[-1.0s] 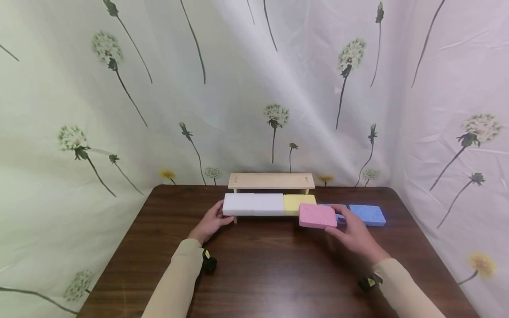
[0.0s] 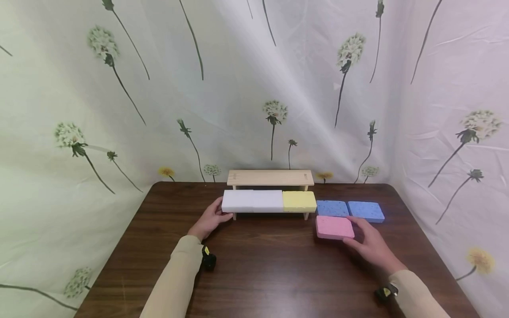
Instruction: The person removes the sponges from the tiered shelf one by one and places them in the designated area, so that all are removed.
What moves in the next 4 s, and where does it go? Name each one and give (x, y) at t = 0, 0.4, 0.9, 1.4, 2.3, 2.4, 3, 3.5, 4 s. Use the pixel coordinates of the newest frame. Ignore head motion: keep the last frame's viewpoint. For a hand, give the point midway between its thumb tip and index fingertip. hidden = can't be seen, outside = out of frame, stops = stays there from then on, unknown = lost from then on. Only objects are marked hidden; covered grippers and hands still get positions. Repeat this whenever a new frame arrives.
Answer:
right hand: (333, 227) (336, 229) (336, 229) (335, 229) (336, 229) (335, 229) (336, 221) (317, 209) (309, 205)

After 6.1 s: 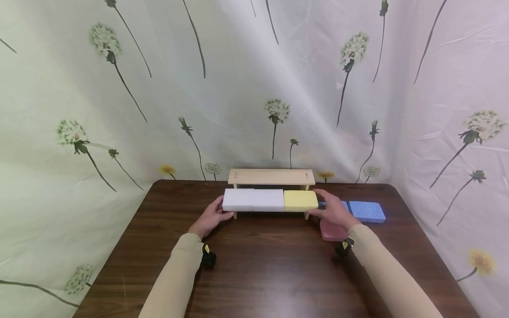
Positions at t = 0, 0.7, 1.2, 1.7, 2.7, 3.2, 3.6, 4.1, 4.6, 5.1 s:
yellow sponge: (301, 200) (305, 201) (307, 203) (311, 204) (326, 210) (334, 212) (339, 214) (347, 215) (353, 217) (361, 220)
right hand: (301, 200) (304, 200) (307, 201) (311, 203) (325, 210) (332, 212) (338, 213) (346, 214) (354, 216) (360, 220)

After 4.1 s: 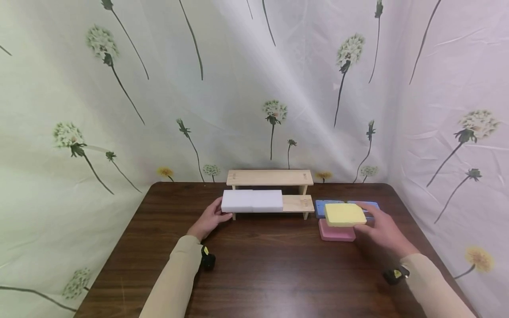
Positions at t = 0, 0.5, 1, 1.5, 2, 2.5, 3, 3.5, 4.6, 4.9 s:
yellow sponge: (345, 215) (351, 216) (358, 220) (364, 222) (368, 224) (373, 224) (375, 227) stops
right hand: (344, 214) (352, 216) (359, 220) (364, 223) (369, 225) (375, 226) (376, 228) (375, 231) stops

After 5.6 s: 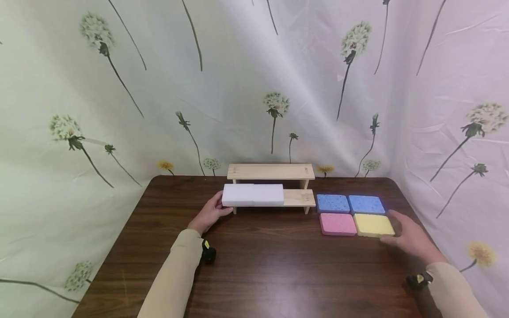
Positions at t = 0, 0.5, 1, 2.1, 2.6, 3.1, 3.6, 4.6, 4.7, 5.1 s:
white sponge: (269, 195) (269, 195) (269, 195) (269, 195) (269, 195) (269, 195) (269, 195) (276, 194) (279, 194) (286, 195)
right hand: (373, 225) (353, 206) (321, 198) (280, 194) (271, 193) (269, 193) (268, 193) (275, 193) (277, 193) (285, 195)

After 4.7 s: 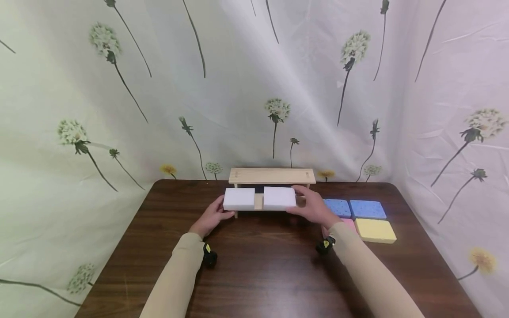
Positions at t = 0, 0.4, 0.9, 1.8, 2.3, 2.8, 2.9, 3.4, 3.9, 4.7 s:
white sponge: (280, 198) (287, 199) (295, 204) (313, 215) (328, 223) (337, 232) (338, 234) (340, 243) (342, 249) (344, 253)
right hand: (278, 198) (286, 199) (295, 203) (312, 215) (326, 222) (336, 231) (337, 233) (340, 240) (341, 247) (343, 251)

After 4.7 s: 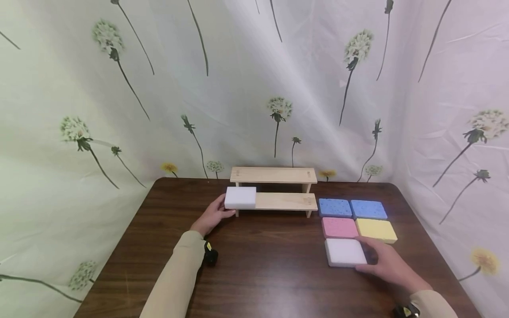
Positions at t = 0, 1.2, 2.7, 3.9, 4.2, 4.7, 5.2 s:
right hand: (343, 251) (347, 249) (283, 202) (251, 196) (249, 197) (244, 196) (241, 196)

